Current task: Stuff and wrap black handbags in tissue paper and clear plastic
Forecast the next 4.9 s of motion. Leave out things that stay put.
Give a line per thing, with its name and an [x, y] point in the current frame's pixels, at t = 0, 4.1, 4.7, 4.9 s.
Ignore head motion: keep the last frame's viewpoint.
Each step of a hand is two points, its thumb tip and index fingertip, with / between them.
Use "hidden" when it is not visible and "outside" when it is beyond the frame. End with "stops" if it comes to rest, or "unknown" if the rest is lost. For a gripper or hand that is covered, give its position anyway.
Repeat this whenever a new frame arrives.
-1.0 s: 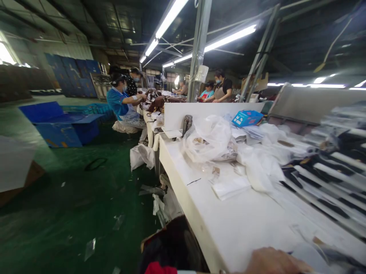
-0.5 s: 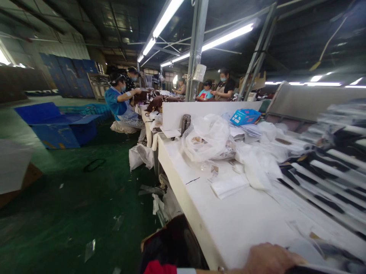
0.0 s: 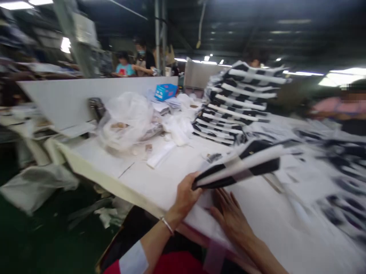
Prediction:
black handbag wrapped in white tissue: [243, 164] [241, 191] [247, 190] [249, 190]
left hand: [204, 187]/[203, 174] [215, 207]/[219, 200] [221, 202]/[231, 193] [222, 201]/[232, 191]
right hand: [213, 208]/[214, 192] [247, 211]/[244, 197] [260, 259]/[250, 243] outside/[254, 247]

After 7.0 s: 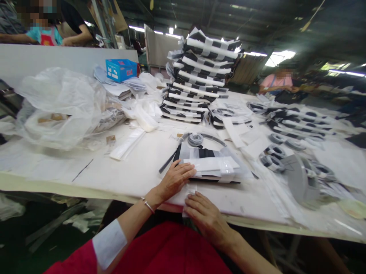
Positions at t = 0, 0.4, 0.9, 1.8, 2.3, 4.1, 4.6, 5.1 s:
translucent white tissue strip: [190, 198] [197, 181] [194, 163] [195, 176] [194, 167] [191, 162] stops
left hand: [188, 178]/[196, 172] [189, 177]/[196, 174] [195, 176]/[191, 174] [191, 175]/[193, 175] [192, 171]/[190, 175] [194, 178]/[197, 169] [190, 177]/[196, 168] [190, 175]/[197, 169]
right hand: [192, 215]/[183, 210] [198, 185]/[195, 187] [195, 161]/[197, 165] [199, 177]/[198, 185] [193, 161]/[195, 165] [323, 184]/[322, 190] [334, 191]/[339, 201] [321, 206]/[327, 217]

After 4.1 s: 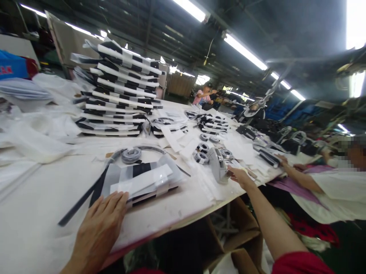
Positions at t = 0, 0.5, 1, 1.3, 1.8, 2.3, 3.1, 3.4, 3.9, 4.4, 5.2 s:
black handbag wrapped in white tissue: [140, 179] [141, 179] [138, 182] [139, 183] [136, 185] [136, 184] [141, 182] [142, 181] [142, 184] [143, 182] [148, 180]
left hand: [121, 211]/[128, 195] [116, 212]/[127, 195] [117, 209]/[128, 196] [119, 211]/[129, 196] [120, 211]/[131, 194] [121, 211]/[131, 194] [123, 206]/[131, 194] [126, 205]/[131, 193] [132, 207]/[141, 194] [156, 193]/[156, 195] [163, 182]/[158, 178]
right hand: [227, 166]/[228, 170] [231, 169]/[235, 174] [227, 183]/[231, 189] [185, 176]/[191, 180] [127, 195]/[129, 193] [126, 191]/[127, 182] [168, 165]/[169, 164] [164, 166]/[166, 167] [166, 169]/[169, 169] [167, 174]/[170, 177] [168, 167]/[170, 164]

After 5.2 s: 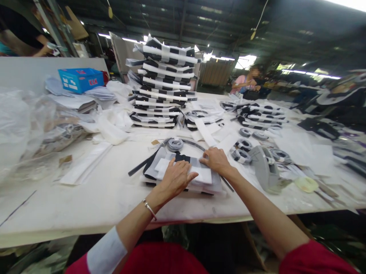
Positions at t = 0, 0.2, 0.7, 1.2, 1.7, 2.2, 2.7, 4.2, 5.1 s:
left hand: [197, 174]/[191, 169] [198, 173]/[193, 169] [199, 178]/[199, 171] [198, 174]/[198, 169] [208, 175]/[203, 170] [203, 181]/[201, 170] [188, 180]/[191, 167] unknown
right hand: [201, 160]/[203, 157] [200, 162]/[204, 155] [203, 156]/[203, 155] [204, 153]/[206, 153] [203, 154]/[204, 152] [204, 153]/[205, 152] [204, 184]/[201, 172] [179, 179]/[178, 170] [207, 189]/[204, 171]

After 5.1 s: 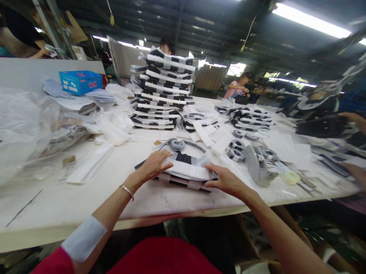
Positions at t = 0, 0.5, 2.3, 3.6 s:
left hand: [171, 163]/[172, 155] [194, 185]/[196, 166] [167, 167]/[166, 156] [167, 179]/[165, 168]
right hand: [207, 182]/[204, 167] [212, 177]/[210, 178] [200, 157]/[202, 153] [195, 174]/[191, 180]

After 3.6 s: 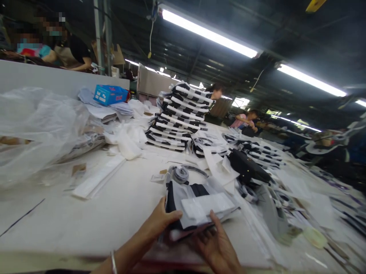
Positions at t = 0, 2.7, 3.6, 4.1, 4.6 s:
black handbag wrapped in white tissue: [197, 204] [194, 93] [194, 93] [194, 93] hidden
black handbag with gold clasp: [248, 168] hidden [178, 222] [190, 220] [189, 215]
left hand: [182, 214]/[176, 197] [206, 205]/[206, 206] [153, 197]/[155, 193] [172, 234]/[171, 213] [176, 244]/[179, 217]

